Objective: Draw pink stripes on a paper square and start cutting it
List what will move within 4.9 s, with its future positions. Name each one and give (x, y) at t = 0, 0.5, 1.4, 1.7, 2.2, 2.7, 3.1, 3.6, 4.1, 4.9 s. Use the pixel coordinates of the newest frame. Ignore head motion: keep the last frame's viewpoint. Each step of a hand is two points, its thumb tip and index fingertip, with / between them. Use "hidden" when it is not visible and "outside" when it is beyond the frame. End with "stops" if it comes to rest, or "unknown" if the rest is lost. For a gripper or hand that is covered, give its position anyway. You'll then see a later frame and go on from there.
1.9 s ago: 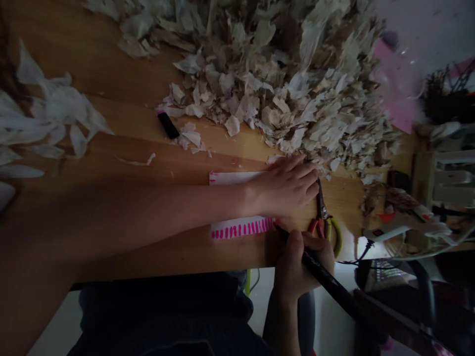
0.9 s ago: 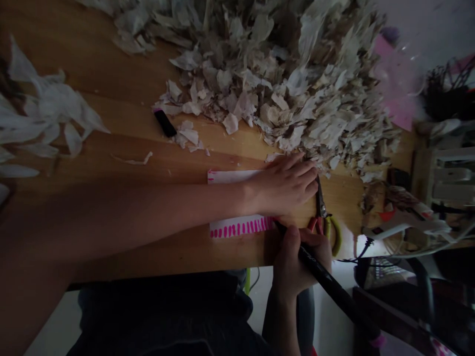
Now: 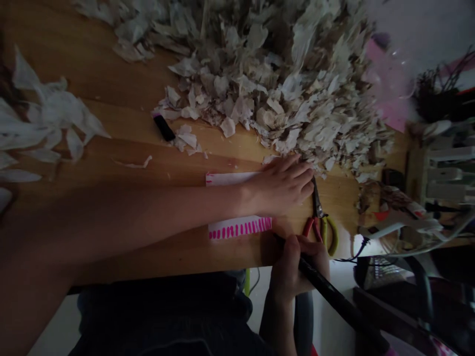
black marker with pink tip: (332, 295) (340, 307) (278, 287) (270, 283) (270, 289) (270, 293) (266, 285) (267, 291) (263, 291) (258, 290)
left hand: (305, 196)/(308, 183) (318, 199)/(328, 182) (270, 198)/(279, 175) (270, 197)/(278, 173) (268, 197)/(277, 171) stops
right hand: (292, 234)/(290, 252) (318, 248)/(304, 259) (249, 233)/(241, 248) (242, 231)/(237, 248) (241, 233)/(236, 248) (241, 236)/(234, 249) (238, 232)/(234, 247) (238, 233)/(231, 247) (235, 233)/(228, 247) (229, 233)/(226, 248)

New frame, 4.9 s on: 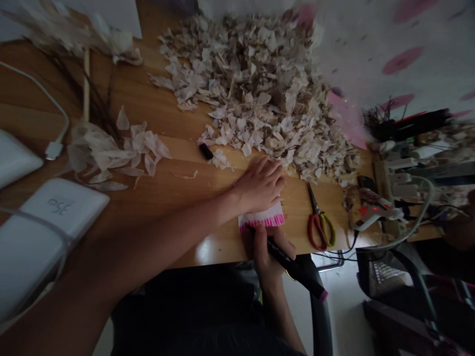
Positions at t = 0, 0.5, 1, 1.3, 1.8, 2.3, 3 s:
black marker with pink tip: (288, 262) (289, 266) (287, 263) (289, 265) (286, 261) (286, 265) (292, 271)
right hand: (259, 224)/(256, 238) (259, 227)/(256, 242) (261, 223)/(255, 240) (264, 225)/(256, 238) (259, 222)/(253, 237) (258, 226)/(253, 240) (260, 235)/(250, 241)

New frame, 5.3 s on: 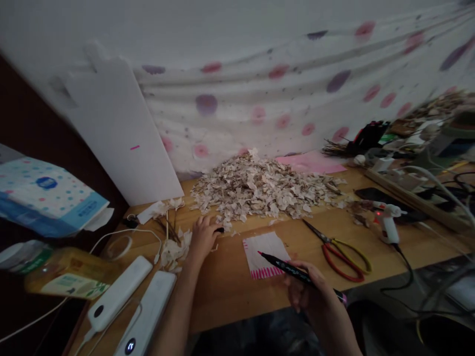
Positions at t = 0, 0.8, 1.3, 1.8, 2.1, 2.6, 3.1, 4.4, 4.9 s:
black marker with pink tip: (298, 274) (302, 276) (324, 292) (327, 306) (232, 263) (185, 209) (189, 212) stops
black marker cap: (220, 230) (248, 261) (281, 287) hidden hidden hidden hidden hidden hidden
scissors with red and yellow handles: (329, 243) (329, 243) (329, 243) (329, 243) (329, 243) (329, 243) (328, 242) (349, 283) (319, 296)
left hand: (217, 231)/(222, 226) (243, 261)/(250, 256) (276, 291)/(285, 281) unknown
right hand: (308, 265)/(289, 263) (312, 259)/(289, 270) (318, 274)/(311, 291) (341, 285)/(320, 309) (294, 275)/(277, 270) (326, 275)/(330, 280) (335, 256)/(340, 257) (385, 288)/(319, 289) unknown

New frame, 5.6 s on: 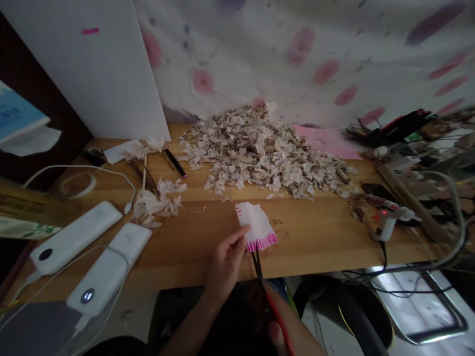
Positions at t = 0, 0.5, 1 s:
left hand: (250, 236)/(250, 227) (252, 242)/(256, 231) (253, 246)/(260, 236)
right hand: (271, 335)/(246, 304) (272, 335)/(248, 295) (272, 337)/(248, 292)

